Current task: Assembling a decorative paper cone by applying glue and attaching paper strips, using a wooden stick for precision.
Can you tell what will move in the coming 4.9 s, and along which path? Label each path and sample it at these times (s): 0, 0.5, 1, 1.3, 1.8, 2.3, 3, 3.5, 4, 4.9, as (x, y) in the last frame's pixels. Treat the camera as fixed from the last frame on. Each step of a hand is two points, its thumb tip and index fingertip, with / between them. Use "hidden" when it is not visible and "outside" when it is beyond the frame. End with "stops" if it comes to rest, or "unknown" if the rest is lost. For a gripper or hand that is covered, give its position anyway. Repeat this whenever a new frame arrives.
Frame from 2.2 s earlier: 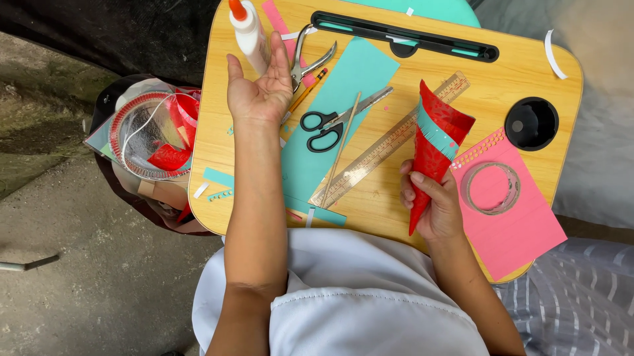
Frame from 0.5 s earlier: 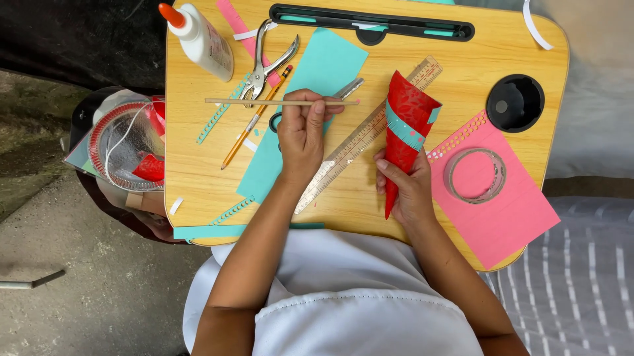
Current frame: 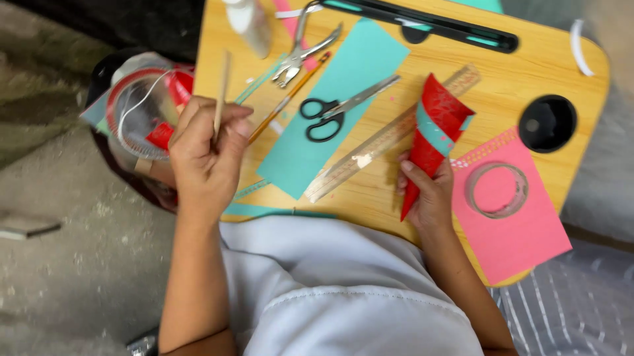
red paper cone with teal trim: (434, 136) (428, 133) (436, 133) (448, 132) (440, 131) (440, 132) (440, 130) (438, 132) (441, 108) (440, 108)
thin wooden stick: (220, 104) (246, 165) (216, 154) (268, 119) (343, 138) (362, 156) (360, 152) (357, 130) (310, 67) (336, 76)
plain teal paper strip: (277, 211) (287, 198) (309, 191) stops
left hand: (248, 119)/(249, 112) (259, 195)/(240, 172) (242, 134)/(273, 147) (317, 102)/(329, 113) (398, 132)/(404, 127) (420, 141)/(421, 134) (413, 139)/(414, 130) (400, 130)/(405, 124) (356, 72)/(358, 75) (379, 83)/(379, 85)
right hand: (402, 162)/(418, 153) (396, 161)/(414, 150) (405, 160)/(422, 149) (412, 157)/(431, 150) (404, 158)/(427, 148) (400, 156)/(427, 146) (400, 158)/(427, 148) (400, 159)/(424, 148) (402, 137)/(422, 126) (399, 140)/(420, 129)

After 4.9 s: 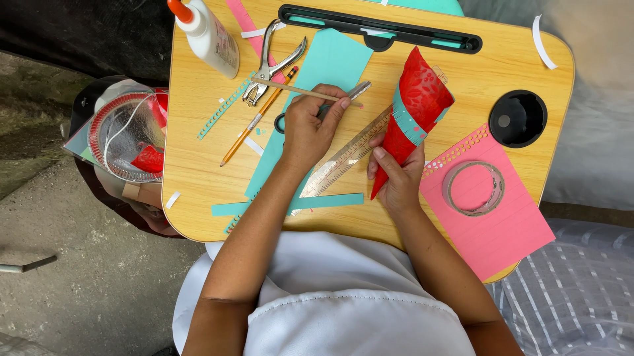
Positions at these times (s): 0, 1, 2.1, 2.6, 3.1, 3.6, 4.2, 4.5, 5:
red paper cone with teal trim: (412, 116) (411, 117) (397, 163) (399, 165) (400, 163) (400, 163) (407, 149) (415, 128) (409, 130)
thin wooden stick: (306, 92) (280, 85) (259, 272) (261, 274) (263, 271) (263, 271) (232, 151) (281, 107) (320, 116)
left hand: (348, 96)/(349, 98) (313, 82)/(318, 84) (358, 214)/(345, 212) (359, 217)/(345, 215) (360, 216)/(347, 214) (360, 215)/(347, 214) (310, 145)/(305, 139) (334, 106)/(330, 105) (357, 107)/(354, 108)
right hand: (375, 149)/(395, 137) (374, 150)/(396, 137) (374, 209)/(379, 179) (370, 212)/(382, 184) (368, 211)/(383, 183) (367, 211)/(383, 186) (385, 186)/(389, 161) (386, 160)/(399, 145) (380, 156)/(395, 144)

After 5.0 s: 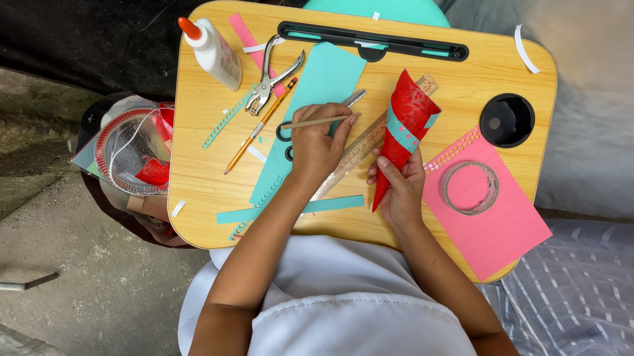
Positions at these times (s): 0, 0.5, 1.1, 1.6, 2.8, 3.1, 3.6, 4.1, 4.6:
red paper cone with teal trim: (404, 133) (400, 140) (393, 169) (394, 170) (396, 170) (402, 161) (426, 142) (425, 135) (452, 130)
thin wooden stick: (319, 122) (277, 115) (250, 284) (257, 300) (259, 299) (194, 279) (350, 141) (321, 163) (321, 163)
left hand: (354, 112)/(351, 114) (326, 112)/(322, 109) (363, 200)/(352, 197) (365, 204)/(357, 203) (367, 207)/(358, 204) (324, 188)/(325, 188) (333, 180)/(336, 155) (335, 160)/(328, 143) (311, 164)/(311, 156)
right hand: (378, 158)/(392, 147) (379, 167)/(387, 153) (379, 215)/(372, 187) (375, 217)/(371, 186) (364, 217)/(373, 194) (376, 208)/(375, 189) (398, 179)/(399, 161) (400, 173)/(394, 144) (416, 170)/(418, 129)

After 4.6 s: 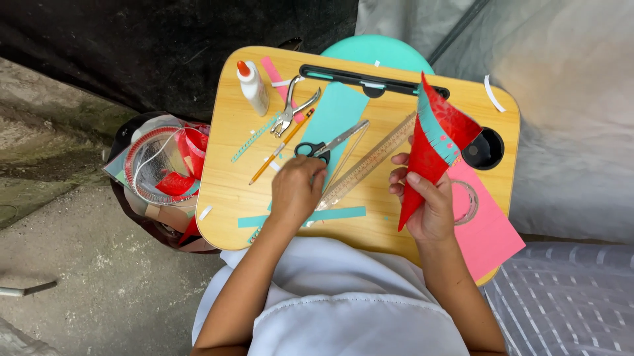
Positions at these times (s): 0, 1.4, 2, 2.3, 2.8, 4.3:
red paper cone with teal trim: (436, 146) (364, 169) (381, 157) (422, 135) (426, 133) (390, 130)
thin wooden stick: (343, 163) (343, 163) (343, 163) (343, 163) (346, 160) (322, 260)
left hand: (324, 174)/(324, 167) (322, 205)/(336, 174) (300, 141)/(311, 126) (317, 161)/(314, 162) (329, 170)/(332, 170) (377, 203)/(376, 192)
right hand: (409, 175)/(410, 146) (438, 211)/(421, 211) (497, 189)/(438, 126) (529, 181)/(478, 121) (519, 192)/(480, 127) (482, 215)/(452, 134)

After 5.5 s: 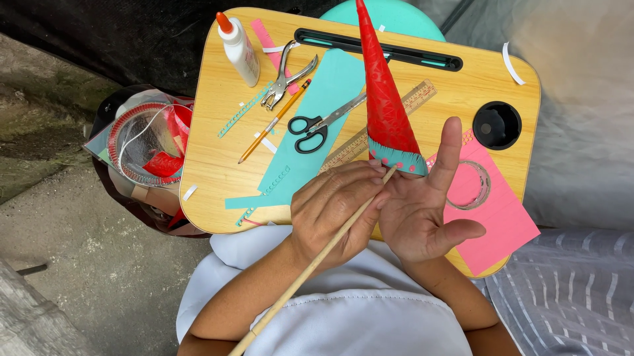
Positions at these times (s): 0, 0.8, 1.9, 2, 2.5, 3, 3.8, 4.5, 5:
red paper cone with teal trim: (388, 111) (397, 113) (387, 114) (386, 113) (384, 116) (378, 118) (395, 122) (390, 153) (390, 163)
thin wooden stick: (315, 263) (333, 266) (295, 258) (302, 259) (308, 259) (294, 255) (354, 146) (356, 153) (356, 153)
left hand: (383, 197)/(381, 184) (398, 200)/(394, 194) (382, 191)/(380, 188) (386, 190)/(384, 187) (386, 187)/(385, 185) (378, 193)/(376, 184) (346, 182)/(333, 189) (273, 136)/(274, 127) (350, 186)/(355, 159)
right hand: (484, 230)/(457, 125) (446, 254)/(463, 142) (462, 247)/(453, 131) (464, 247)/(453, 129) (461, 252)/(451, 135) (471, 231)/(447, 129) (474, 141)/(409, 113) (499, 173)/(451, 106) (464, 174)/(403, 107)

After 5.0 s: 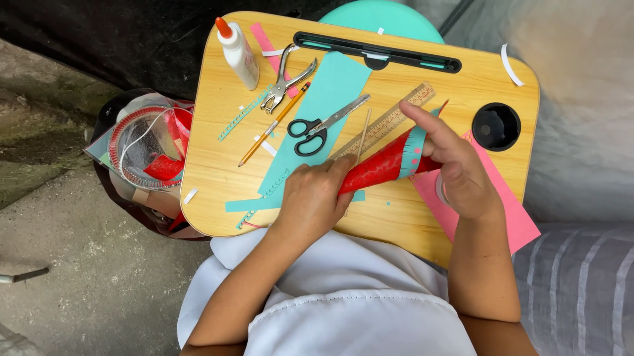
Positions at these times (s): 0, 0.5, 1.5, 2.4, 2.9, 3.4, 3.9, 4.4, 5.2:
red paper cone with teal trim: (388, 163) (361, 123) (448, 111) (555, 121) (534, 115) (480, 115) (473, 116) (479, 116) (479, 117)
black-handled scissors: (323, 127) (323, 127) (323, 127) (322, 123) (330, 137) (371, 182) (377, 194) stops
left hand: (349, 187)/(353, 160) (357, 185)/(369, 181) (326, 166)/(319, 149) (327, 131)/(319, 118) (327, 142)/(325, 140) (371, 191)/(367, 183) (342, 176)/(334, 157) (299, 192)/(284, 175) (310, 154)/(291, 156)
right hand: (460, 174)/(400, 107) (486, 143)/(483, 115) (424, 154)/(444, 135) (514, 153)/(532, 133) (494, 152)/(511, 128) (439, 150)/(457, 141) (434, 155)/(449, 146) (439, 152)/(455, 143) (443, 155)/(455, 130)

